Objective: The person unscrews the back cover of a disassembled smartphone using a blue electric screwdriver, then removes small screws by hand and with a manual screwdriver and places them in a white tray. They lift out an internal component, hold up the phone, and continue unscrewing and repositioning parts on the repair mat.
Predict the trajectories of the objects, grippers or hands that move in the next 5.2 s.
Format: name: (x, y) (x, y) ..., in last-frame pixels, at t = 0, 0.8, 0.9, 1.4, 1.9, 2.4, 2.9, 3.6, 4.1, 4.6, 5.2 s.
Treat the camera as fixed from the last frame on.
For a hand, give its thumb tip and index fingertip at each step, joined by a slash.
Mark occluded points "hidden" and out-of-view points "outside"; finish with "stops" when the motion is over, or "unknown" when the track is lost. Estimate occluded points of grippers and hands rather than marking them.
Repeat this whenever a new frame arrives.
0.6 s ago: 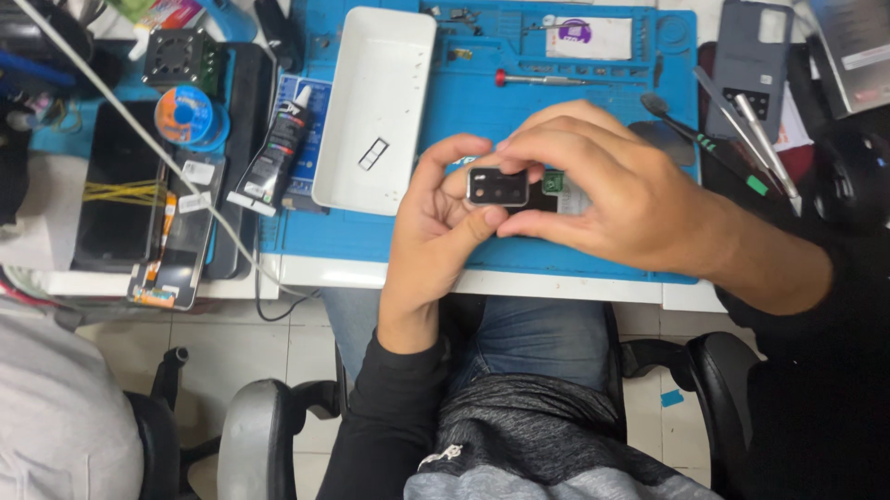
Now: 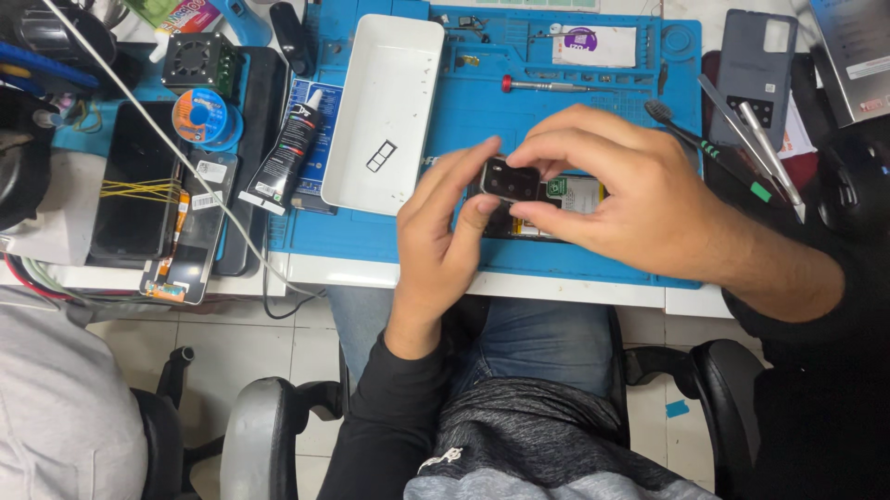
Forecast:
black rectangular camera lens cover: (510, 181) (511, 239) (509, 245) (520, 247) (526, 227) (514, 242) (514, 225) (503, 224) (507, 207) (492, 211) (491, 208)
left hand: (497, 195)/(485, 147) (474, 225)/(475, 219) (470, 232)/(472, 229) (340, 241)/(354, 236) (485, 242)/(481, 218) (477, 230)/(478, 234) (482, 227)/(478, 225) (485, 233)/(488, 234) (395, 227)/(411, 211) (443, 257)/(455, 226) (453, 252)/(465, 209)
right hand: (521, 215)/(519, 159) (507, 285)/(507, 200) (504, 294)/(503, 207) (527, 291)/(503, 214) (534, 271)/(516, 188) (518, 285)/(499, 211) (513, 265)/(499, 190) (502, 256)/(516, 205) (510, 231)/(500, 209) (503, 244)/(488, 220) (501, 239)/(491, 215)

